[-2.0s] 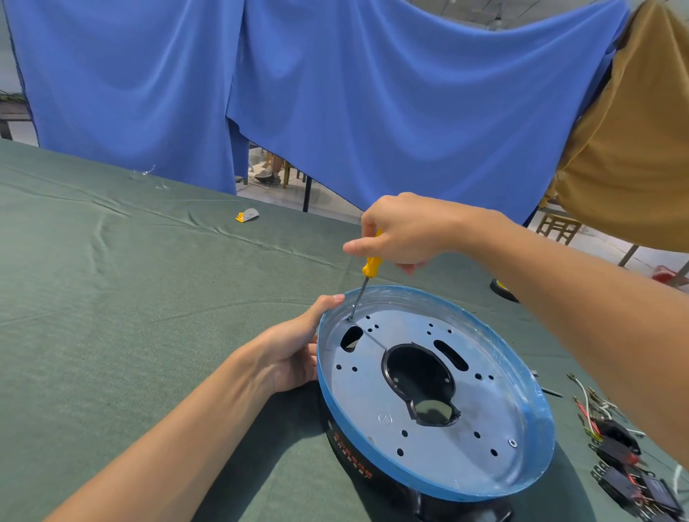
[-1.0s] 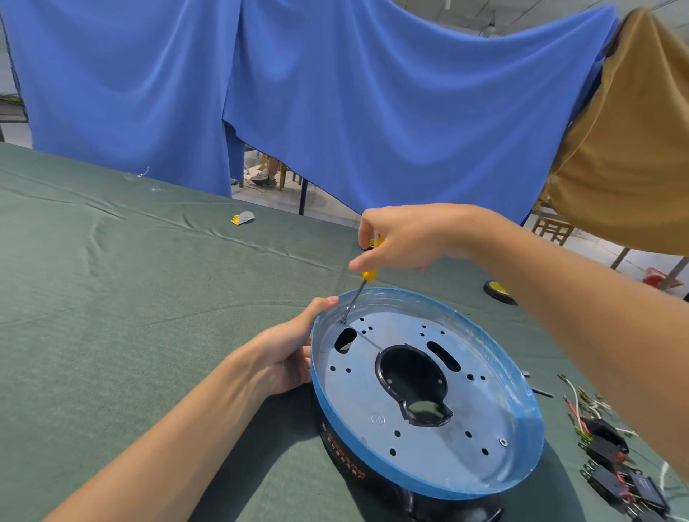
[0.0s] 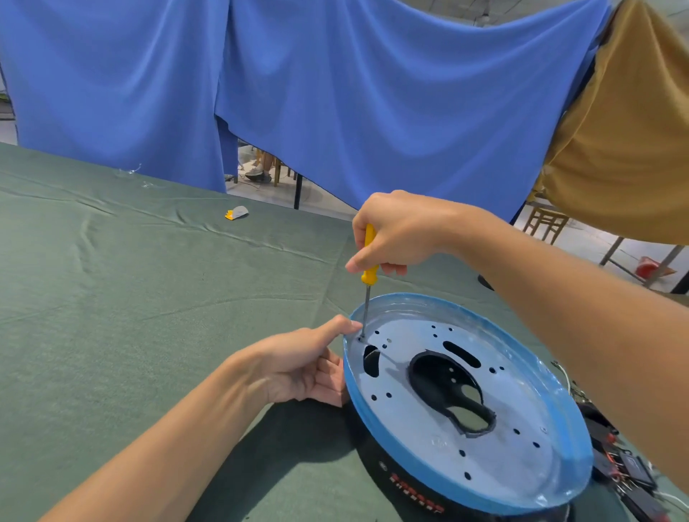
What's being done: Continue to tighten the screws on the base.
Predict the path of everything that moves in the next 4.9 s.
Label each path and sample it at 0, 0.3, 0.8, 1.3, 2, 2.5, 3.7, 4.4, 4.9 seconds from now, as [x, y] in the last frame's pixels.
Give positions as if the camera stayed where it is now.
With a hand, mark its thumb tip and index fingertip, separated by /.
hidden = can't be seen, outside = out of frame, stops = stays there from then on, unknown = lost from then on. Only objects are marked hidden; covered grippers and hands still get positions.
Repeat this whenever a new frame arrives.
yellow-handled screwdriver: [369, 276] [381, 276] [375, 277] [375, 294] [371, 305] [369, 304] [371, 298] [367, 299] [364, 292]
round black cooker base with blue plate: [463, 405] [449, 377] [442, 371] [450, 387] stops
left hand: [365, 334]/[360, 370] [365, 329]/[356, 365] [363, 322]/[353, 356] [364, 335]/[339, 390] [358, 340]/[334, 387] [348, 324]/[343, 339] [398, 315]/[378, 298] [386, 311]/[384, 300] [369, 303]/[383, 302]
right hand: [346, 265]/[366, 262] [350, 250]/[389, 264] [364, 251]/[393, 269] [358, 278]/[377, 280] [361, 292]/[368, 290] [359, 293]/[367, 294] [371, 274]/[389, 290] [366, 274]/[389, 292] [355, 283]/[365, 282]

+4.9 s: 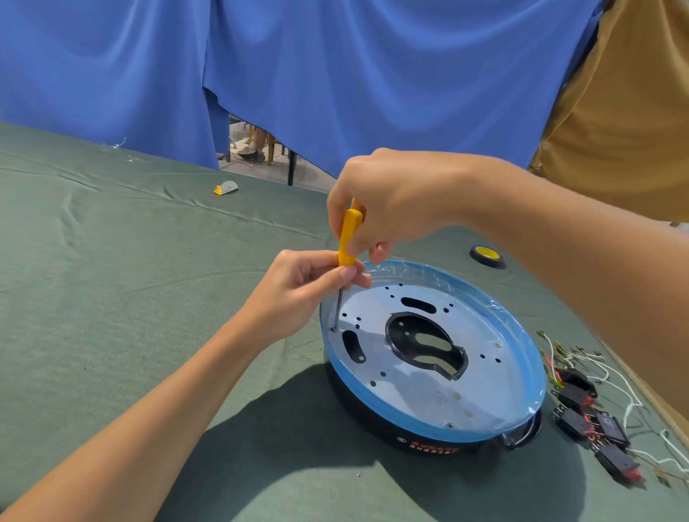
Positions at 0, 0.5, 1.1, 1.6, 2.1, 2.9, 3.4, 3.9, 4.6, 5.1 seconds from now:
yellow-handled screwdriver: [347, 258] [349, 263] [344, 272] [353, 272] [350, 272] [400, 257] [387, 267] [380, 273] [384, 272] [370, 271]
left hand: [352, 269]/[367, 269] [367, 275]/[359, 264] [355, 289]/[355, 281] [343, 322]/[329, 317] [332, 308]/[327, 310] [317, 302]/[322, 310] [323, 312]/[326, 313] [324, 311]/[326, 315] [324, 318]/[324, 314] [322, 282]/[324, 274]
right hand: [337, 249]/[347, 247] [346, 229]/[378, 256] [336, 258]/[354, 269] [344, 250]/[369, 261] [327, 250]/[365, 262] [388, 225]/[403, 243] [376, 237]/[391, 251] [368, 245]/[382, 254] [371, 242]/[387, 252] [355, 242]/[372, 251]

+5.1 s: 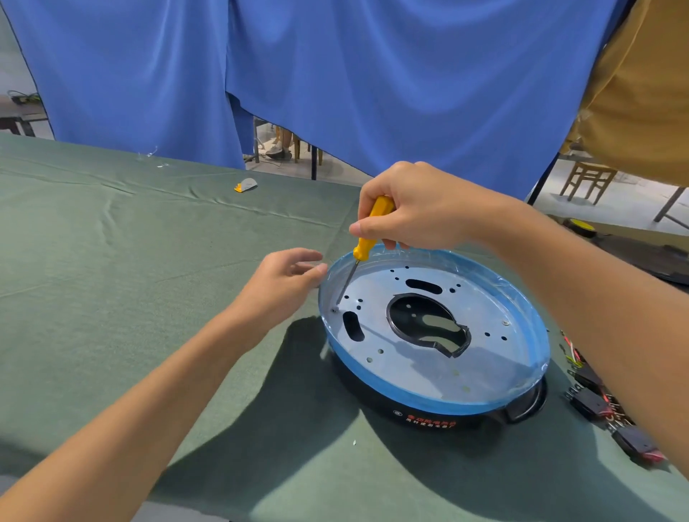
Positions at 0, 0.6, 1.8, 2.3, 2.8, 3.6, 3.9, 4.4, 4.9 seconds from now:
yellow-handled screwdriver: [362, 251] [345, 254] [354, 257] [360, 255] [379, 246] [363, 243] [351, 242] [360, 242] [349, 244]
round black cooker base with blue plate: [433, 335] [435, 334] [434, 334] [439, 337] [450, 342] [448, 338] stops
left hand: [324, 266]/[327, 258] [325, 266]/[344, 297] [355, 325]/[349, 338] [334, 324]/[339, 305] [357, 283]/[348, 299] [356, 291]/[332, 300] [352, 295]/[335, 300] [354, 296]/[344, 299] [349, 290]/[348, 301]
right hand: [345, 224]/[363, 232] [314, 222]/[356, 237] [322, 240]/[354, 241] [338, 236]/[350, 234] [367, 239]/[380, 232] [334, 231]/[375, 231] [341, 241]/[348, 242] [359, 212]/[360, 222] [350, 242]/[367, 240]

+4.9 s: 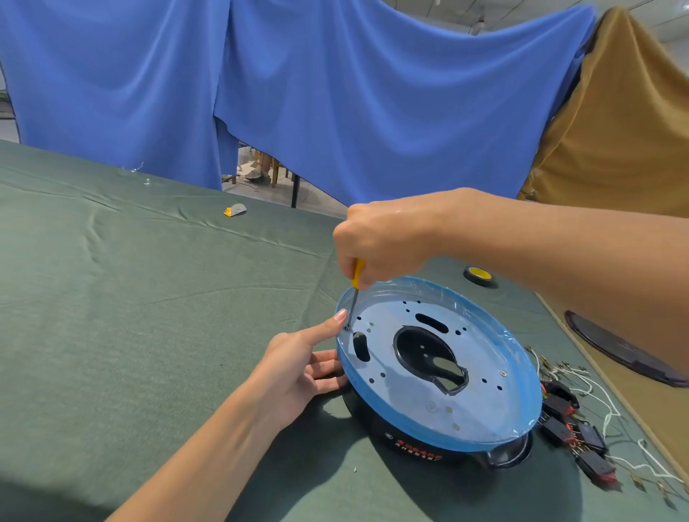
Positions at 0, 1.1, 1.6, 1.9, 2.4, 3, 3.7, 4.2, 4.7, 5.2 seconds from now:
yellow-handled screwdriver: [357, 279] [364, 281] [361, 277] [367, 277] [369, 279] [369, 279] [368, 279] [367, 274] [364, 277] [371, 279]
right hand: [358, 277]/[374, 276] [354, 272]/[367, 273] [348, 255]/[372, 266] [358, 268]/[375, 271] [355, 262]/[381, 270] [346, 264]/[379, 262] [351, 270]/[377, 264] [343, 248]/[385, 252] [351, 261]/[375, 260] [353, 250]/[388, 261]

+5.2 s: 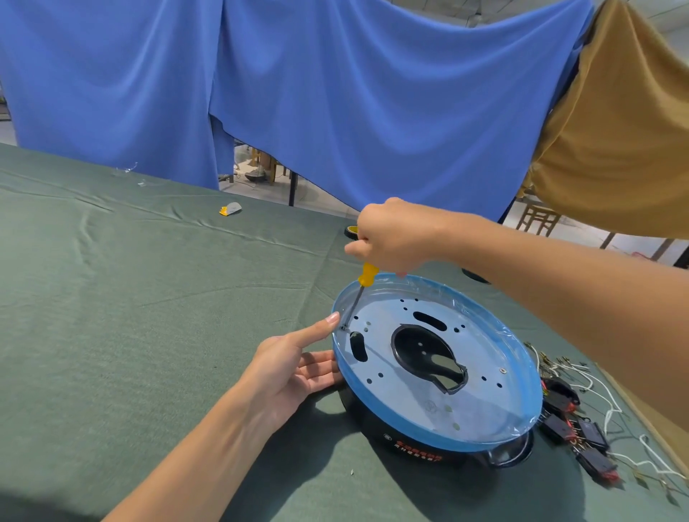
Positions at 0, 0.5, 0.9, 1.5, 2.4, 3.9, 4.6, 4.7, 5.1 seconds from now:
yellow-handled screwdriver: [367, 278] [365, 279] [367, 282] [372, 287] [368, 276] [373, 261] [367, 257] [366, 252] [355, 252]
round black cooker base with blue plate: [435, 366] [436, 366] [436, 366] [436, 367] [435, 361] [413, 353] stops
left hand: [347, 328]/[341, 332] [347, 324]/[337, 333] [347, 327]/[338, 336] [347, 328]/[340, 332] [332, 318]/[322, 336] [317, 337]/[326, 327] [313, 336]/[322, 329] [311, 338]/[320, 331] [311, 342]/[320, 334]
right hand: [348, 248]/[384, 259] [343, 253]/[379, 267] [351, 269]/[376, 279] [348, 285]/[377, 283] [353, 284]/[370, 279] [356, 261]/[379, 273] [371, 261]/[374, 260] [366, 260]/[362, 258] [348, 255]/[345, 256]

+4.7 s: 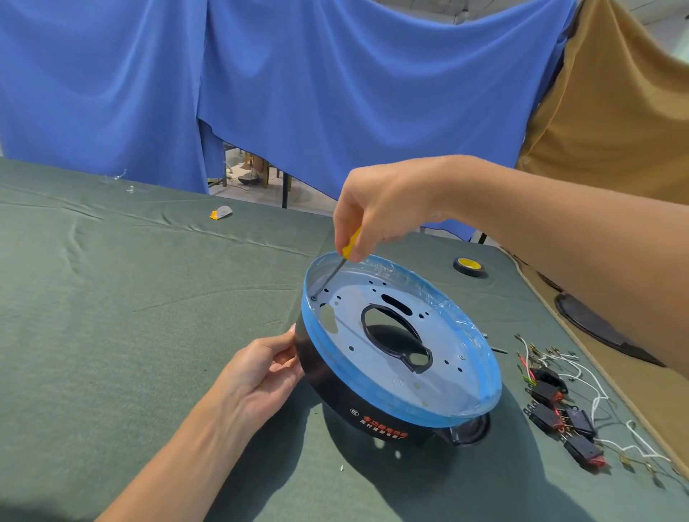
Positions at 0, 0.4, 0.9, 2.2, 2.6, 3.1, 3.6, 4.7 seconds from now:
yellow-handled screwdriver: [349, 251] [339, 251] [337, 252] [324, 266] [331, 270] [323, 270] [319, 287] [320, 286]
left hand: [301, 338]/[310, 330] [301, 341]/[310, 334] [304, 340]/[310, 332] [300, 310]/[314, 330] [302, 308]/[313, 329] [313, 315]/[313, 350] [305, 316]/[314, 334] [327, 300]/[328, 281]
right hand: [349, 259]/[346, 256] [332, 253]/[328, 255] [328, 242]/[347, 249] [325, 256]/[326, 263] [326, 254]/[333, 268] [318, 273]/[319, 272] [316, 285]/[312, 287] [317, 262]/[321, 274]

